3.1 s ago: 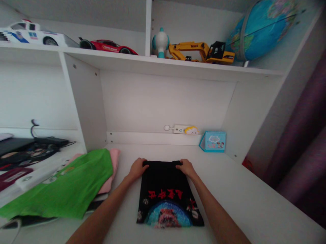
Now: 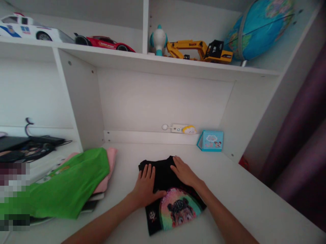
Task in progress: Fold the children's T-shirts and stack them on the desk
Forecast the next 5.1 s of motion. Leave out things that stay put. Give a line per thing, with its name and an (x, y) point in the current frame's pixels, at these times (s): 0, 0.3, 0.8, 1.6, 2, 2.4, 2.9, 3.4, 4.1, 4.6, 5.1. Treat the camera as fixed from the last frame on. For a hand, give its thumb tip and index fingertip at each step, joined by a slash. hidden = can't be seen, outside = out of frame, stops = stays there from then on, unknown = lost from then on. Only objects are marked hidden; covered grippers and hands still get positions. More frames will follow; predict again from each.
black printed T-shirt: (169, 192) (167, 193) (170, 191) hidden hidden (250, 202) stops
green T-shirt with beer mug print: (65, 185) (65, 185) (65, 185) (65, 185) (65, 185) (62, 187) (210, 180) (192, 194) (184, 178) (178, 143) (186, 196)
left hand: (164, 190)/(155, 168) (162, 190)/(153, 171) (150, 171)/(145, 158) (152, 179)/(150, 170) (137, 170)/(137, 165) (99, 164)/(97, 167) (164, 145)/(162, 149) (183, 182)/(182, 169) (143, 118)/(147, 117) (140, 108)/(147, 108) (145, 122)/(144, 118)
right hand: (171, 170)/(173, 161) (167, 166)/(171, 158) (158, 213)/(164, 186) unknown

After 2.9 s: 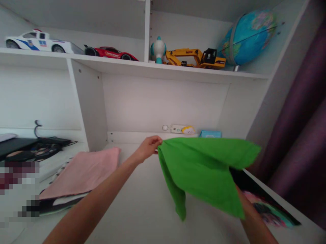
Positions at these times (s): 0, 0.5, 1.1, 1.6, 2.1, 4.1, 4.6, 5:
green T-shirt with beer mug print: (204, 169) (189, 182) (181, 165) (176, 137) (184, 185) (176, 152) (160, 116) (169, 181)
left hand: (165, 142)/(163, 145) (181, 174)/(181, 163) (146, 117)/(150, 117) (144, 109)/(149, 109) (148, 122)/(147, 119) (96, 116)/(102, 113) (111, 88)/(114, 91) outside

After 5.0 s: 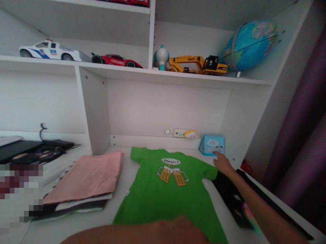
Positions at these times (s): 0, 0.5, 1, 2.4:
green T-shirt with beer mug print: (172, 188) (170, 192) (171, 197) (168, 194)
left hand: outside (158, 221)/(158, 192) (161, 176)/(158, 166) (153, 168)/(148, 160)
right hand: (213, 158)/(209, 151) (190, 232)/(181, 202) (190, 165)/(185, 164) (186, 193)/(185, 184)

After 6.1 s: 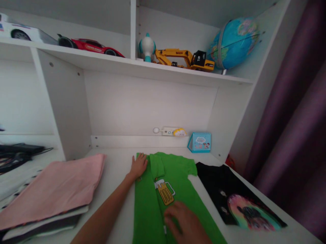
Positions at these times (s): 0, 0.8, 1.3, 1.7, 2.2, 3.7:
right hand: (169, 205)/(165, 207) (158, 161)/(159, 161) (161, 161)/(161, 157) (154, 168)/(157, 161) (191, 171)/(193, 172) (166, 159)/(163, 149)

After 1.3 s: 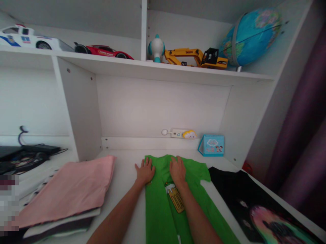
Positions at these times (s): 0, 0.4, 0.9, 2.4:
green T-shirt with beer mug print: (174, 202) (175, 205) (179, 208) (174, 202)
right hand: (171, 164)/(170, 160) (164, 172)/(166, 164) (204, 176)/(206, 177) (177, 163)/(173, 151)

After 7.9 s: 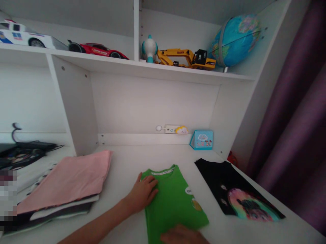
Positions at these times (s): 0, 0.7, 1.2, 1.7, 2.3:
green T-shirt with beer mug print: (171, 201) (164, 200) (166, 202) (192, 186) (233, 188)
left hand: (158, 190)/(160, 183) (159, 221)/(157, 182) (148, 204)/(147, 186) (179, 185)/(174, 166) (221, 187)/(210, 169)

